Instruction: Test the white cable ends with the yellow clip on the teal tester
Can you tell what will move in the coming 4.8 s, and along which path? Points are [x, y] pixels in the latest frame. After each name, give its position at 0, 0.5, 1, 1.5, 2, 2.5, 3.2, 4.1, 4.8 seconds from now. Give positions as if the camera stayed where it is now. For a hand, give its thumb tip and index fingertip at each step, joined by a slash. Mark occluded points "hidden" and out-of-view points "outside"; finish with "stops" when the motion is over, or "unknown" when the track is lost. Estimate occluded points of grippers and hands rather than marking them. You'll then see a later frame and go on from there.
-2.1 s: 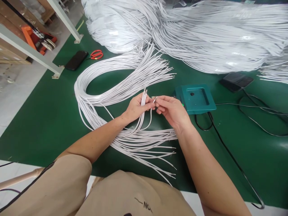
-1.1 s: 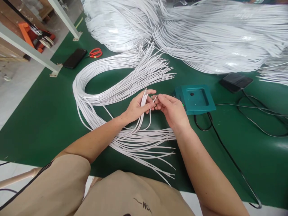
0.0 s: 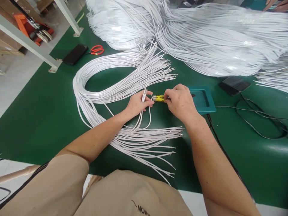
left hand: [155, 102]/[152, 94] [154, 103]/[153, 96] [154, 102]/[151, 98] [157, 110]/[157, 102] [157, 105]/[150, 101] [159, 107]/[149, 103] [157, 104]/[159, 95] [154, 103]/[153, 95] [153, 103]/[151, 95]
right hand: [167, 97]/[164, 99] [177, 93]/[179, 84] [144, 118]/[143, 120] [157, 100]/[156, 102] [158, 99]/[157, 101] [159, 93]/[159, 103] [158, 99]/[156, 100] [168, 97]/[164, 99] [178, 93]/[179, 83]

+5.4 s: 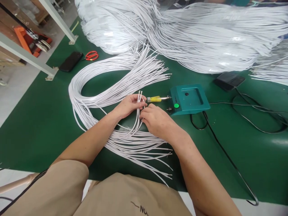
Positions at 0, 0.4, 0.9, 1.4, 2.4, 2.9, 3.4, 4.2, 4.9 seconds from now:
left hand: [146, 103]/[147, 100] [148, 109]/[149, 101] [150, 105]/[141, 103] [152, 108]/[142, 106] [148, 103]/[150, 96] [148, 104]/[147, 96] [148, 105]/[147, 98] [145, 104]/[145, 99] [149, 110]/[142, 102]
right hand: [143, 118]/[141, 122] [150, 101]/[150, 104] [150, 99]/[149, 101] [150, 93]/[151, 104] [153, 99]/[152, 102] [161, 98]/[158, 100] [169, 93]/[170, 84] [141, 114]/[143, 120] [146, 101]/[149, 103]

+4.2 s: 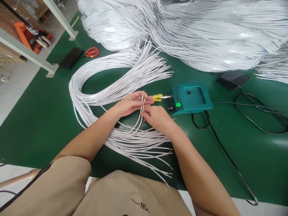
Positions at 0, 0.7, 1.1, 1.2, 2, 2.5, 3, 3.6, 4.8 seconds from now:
left hand: [146, 103]/[146, 97] [150, 109]/[142, 100] [151, 105]/[142, 100] [151, 107]/[143, 102] [149, 105]/[152, 90] [149, 104]/[150, 95] [149, 102]/[147, 95] [148, 103]/[147, 95] [146, 100]/[148, 97]
right hand: [142, 113]/[144, 119] [147, 99]/[150, 102] [153, 92]/[152, 99] [153, 89]/[151, 99] [151, 94]/[150, 99] [151, 98]/[149, 101] [162, 97]/[160, 95] [161, 95]/[158, 99] [141, 115]/[140, 117]

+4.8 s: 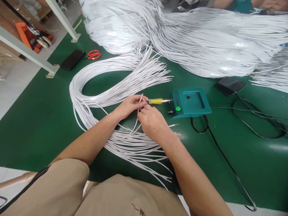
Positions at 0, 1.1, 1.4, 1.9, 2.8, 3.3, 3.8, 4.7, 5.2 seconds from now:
small bunch of white cables: [137, 117] [143, 120] [144, 121] [143, 120] [142, 120] [142, 120] [144, 119] [141, 120] [141, 119]
left hand: [147, 104]/[148, 100] [151, 107]/[149, 94] [151, 110]/[152, 93] [149, 107]/[151, 92] [149, 105]/[149, 93] [149, 107]/[150, 93] [150, 106]/[151, 96] [149, 106]/[149, 99] [149, 106]/[148, 99]
right hand: [141, 118]/[140, 120] [151, 99]/[152, 104] [151, 95]/[151, 106] [152, 97]/[150, 103] [158, 95]/[153, 98] [152, 99]/[150, 100] [151, 99]/[150, 102] [164, 100]/[160, 102] [173, 95]/[177, 85]

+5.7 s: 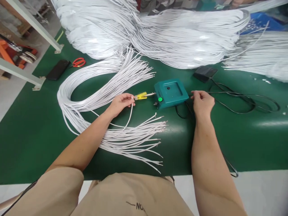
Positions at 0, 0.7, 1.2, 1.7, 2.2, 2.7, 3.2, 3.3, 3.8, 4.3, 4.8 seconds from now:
small bunch of white cables: [130, 117] [148, 129] stops
thick bunch of white cables: hidden hidden hidden hidden hidden hidden [121, 95] [121, 96] [125, 95] [123, 92] [84, 57]
left hand: [135, 101]/[134, 98] [115, 126]/[118, 112] [99, 144]/[102, 126] [100, 147]/[97, 137] [110, 105]/[101, 92] [118, 79]/[116, 78] [131, 99]/[124, 88] [131, 100]/[125, 90] [129, 101]/[130, 94] [128, 97]/[129, 92] [100, 59]/[101, 47]

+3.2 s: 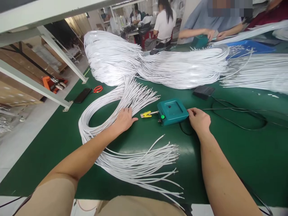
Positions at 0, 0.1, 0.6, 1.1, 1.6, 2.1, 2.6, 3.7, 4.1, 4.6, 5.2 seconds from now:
thick bunch of white cables: [128, 114] [128, 116] [132, 114] [130, 112] [106, 94] [134, 131] [134, 128] [128, 126] [130, 125] [130, 126] [133, 125]
left hand: [136, 118]/[131, 108] [137, 118]/[131, 110] [135, 120]/[136, 113] [134, 116]/[135, 112] [116, 96]/[116, 88] [141, 121]/[141, 120] [141, 123]/[142, 123] [138, 129]/[136, 128] [140, 121]/[138, 120] [141, 120]/[139, 119] [143, 123]/[142, 119]
right hand: [189, 111]/[188, 112] [189, 111]/[188, 112] [189, 112]/[187, 113] [190, 112]/[187, 114] [190, 112]/[186, 113] [190, 112]/[188, 112] [138, 111]/[142, 115] [136, 119]/[142, 122] [139, 116]/[142, 119] [139, 115]/[141, 118] [141, 111]/[142, 119]

